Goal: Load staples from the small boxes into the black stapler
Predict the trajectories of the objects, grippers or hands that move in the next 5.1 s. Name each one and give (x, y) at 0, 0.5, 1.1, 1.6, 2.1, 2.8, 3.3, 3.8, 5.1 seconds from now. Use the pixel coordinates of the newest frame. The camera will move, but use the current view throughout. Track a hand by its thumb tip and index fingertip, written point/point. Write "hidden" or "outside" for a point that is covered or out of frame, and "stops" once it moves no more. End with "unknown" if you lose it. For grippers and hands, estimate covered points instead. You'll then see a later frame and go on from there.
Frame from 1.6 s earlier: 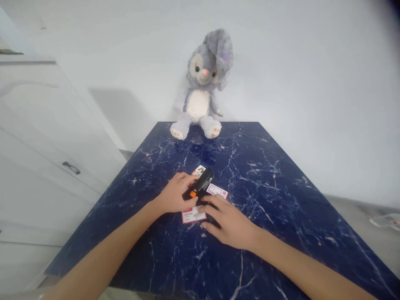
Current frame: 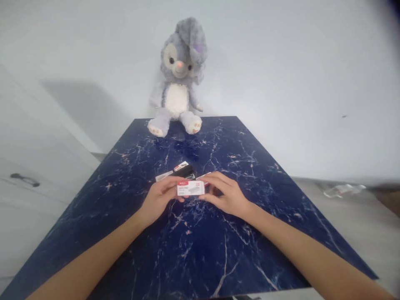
black stapler with orange button: (182, 172) (182, 172) (182, 172) (182, 172) (182, 172) (182, 172) (177, 178) (181, 182) (184, 185)
red and white staple box: (191, 188) (188, 184) (193, 195) (189, 186) (193, 194) (190, 198) (186, 205) stops
smaller pink and white staple box: (204, 179) (204, 179) (204, 179) (204, 179) (204, 179) (204, 179) (204, 180) (210, 184) (212, 187)
left hand: (184, 187)/(187, 181) (180, 182)/(181, 177) (190, 195)/(192, 190) (182, 185)/(185, 184) (187, 192)/(191, 190) (185, 192)/(189, 191) (173, 183)/(174, 176) (174, 190)/(172, 180) (174, 190)/(172, 182)
right hand: (206, 198)/(201, 181) (208, 193)/(205, 178) (208, 189)/(204, 188) (220, 170)/(218, 172) (207, 188)/(204, 188) (204, 197)/(201, 200) (208, 183)/(206, 176) (215, 176)/(213, 176) (202, 191)/(204, 186)

